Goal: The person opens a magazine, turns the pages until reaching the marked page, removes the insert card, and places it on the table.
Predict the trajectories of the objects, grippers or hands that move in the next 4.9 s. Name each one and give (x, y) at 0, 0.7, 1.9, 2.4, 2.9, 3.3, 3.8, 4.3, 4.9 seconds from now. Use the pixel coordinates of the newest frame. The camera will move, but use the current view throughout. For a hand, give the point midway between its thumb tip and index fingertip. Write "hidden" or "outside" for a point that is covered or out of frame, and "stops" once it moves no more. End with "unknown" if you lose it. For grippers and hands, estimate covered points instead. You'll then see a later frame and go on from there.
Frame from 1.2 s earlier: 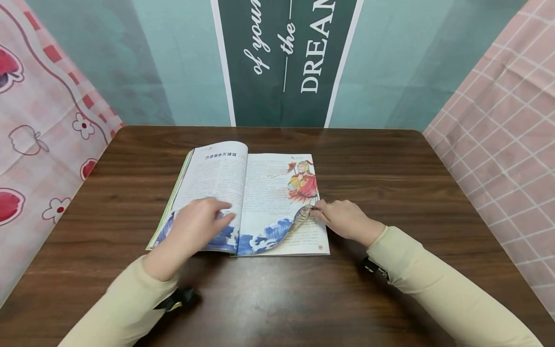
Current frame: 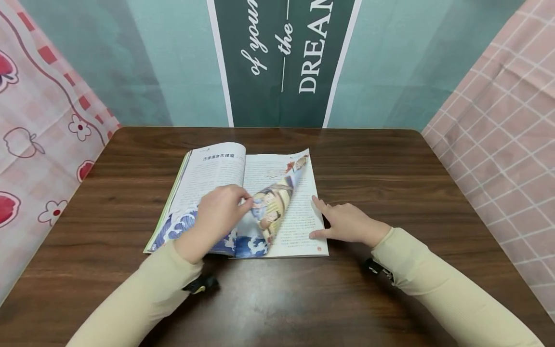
left hand: (255, 202) (174, 227) (156, 249) (223, 220) (313, 219) (300, 212) (224, 208) (182, 219) (155, 240)
right hand: (318, 218) (318, 233) (322, 215) (320, 214) (318, 216) (318, 208) (317, 222) (317, 228) (317, 232)

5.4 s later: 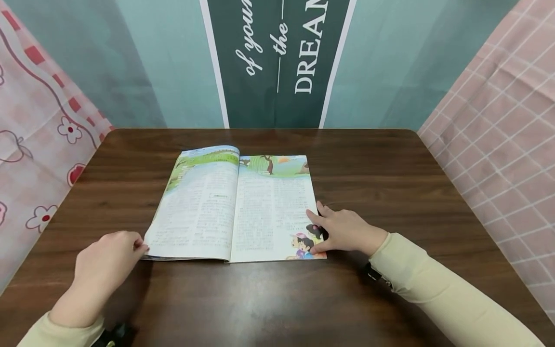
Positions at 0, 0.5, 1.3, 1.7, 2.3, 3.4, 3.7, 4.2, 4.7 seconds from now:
left hand: (145, 255) (162, 243) (257, 227) (310, 222) (291, 212) (186, 228) (157, 235) (146, 255) (174, 236)
right hand: (315, 234) (313, 231) (318, 219) (318, 216) (317, 213) (318, 233) (318, 236) (317, 236) (320, 220)

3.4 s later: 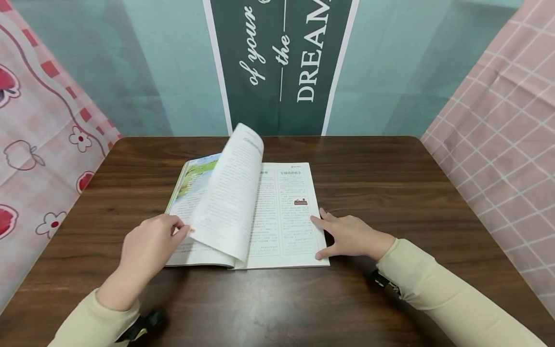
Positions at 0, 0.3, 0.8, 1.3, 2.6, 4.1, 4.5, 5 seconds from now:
left hand: (189, 233) (161, 240) (150, 260) (177, 241) (307, 222) (158, 249) (149, 262) (150, 264)
right hand: (320, 239) (321, 242) (320, 242) (322, 226) (317, 222) (318, 241) (318, 239) (323, 223)

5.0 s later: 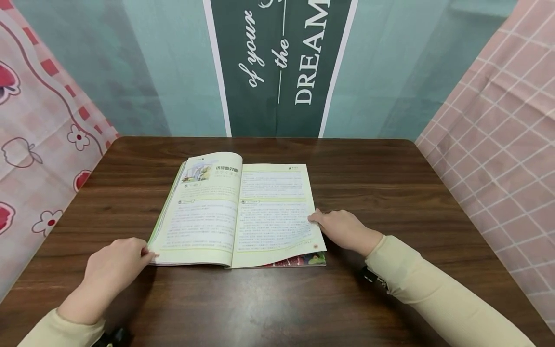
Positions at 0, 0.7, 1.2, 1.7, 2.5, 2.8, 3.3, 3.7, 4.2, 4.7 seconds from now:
left hand: (148, 263) (260, 223) (305, 220) (261, 222) (173, 250) (162, 259) (150, 262) (151, 265) (177, 241) (290, 222)
right hand: (320, 223) (317, 225) (314, 224) (315, 216) (315, 238) (314, 241) (314, 241) (313, 237) (317, 224) (314, 223)

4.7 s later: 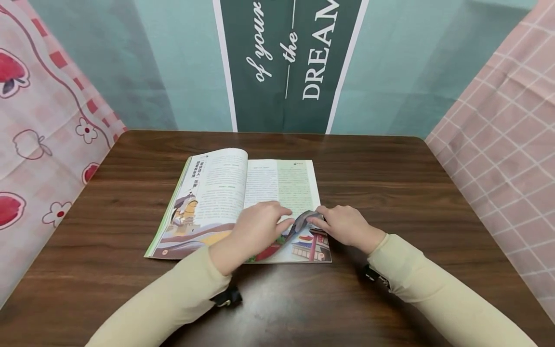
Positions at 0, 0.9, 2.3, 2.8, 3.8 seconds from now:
left hand: (297, 220) (252, 221) (162, 252) (238, 228) (294, 221)

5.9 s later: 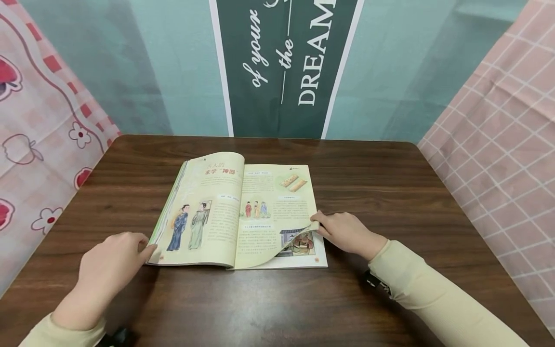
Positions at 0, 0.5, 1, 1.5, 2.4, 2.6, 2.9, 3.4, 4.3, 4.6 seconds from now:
left hand: (155, 251) (219, 234) (308, 235) (304, 230) (317, 242) (308, 230) (254, 221) (162, 246) (182, 243) (213, 241)
right hand: (321, 226) (319, 226) (317, 228) (312, 221) (318, 219) (320, 217) (320, 227) (318, 245) (320, 229) (320, 230)

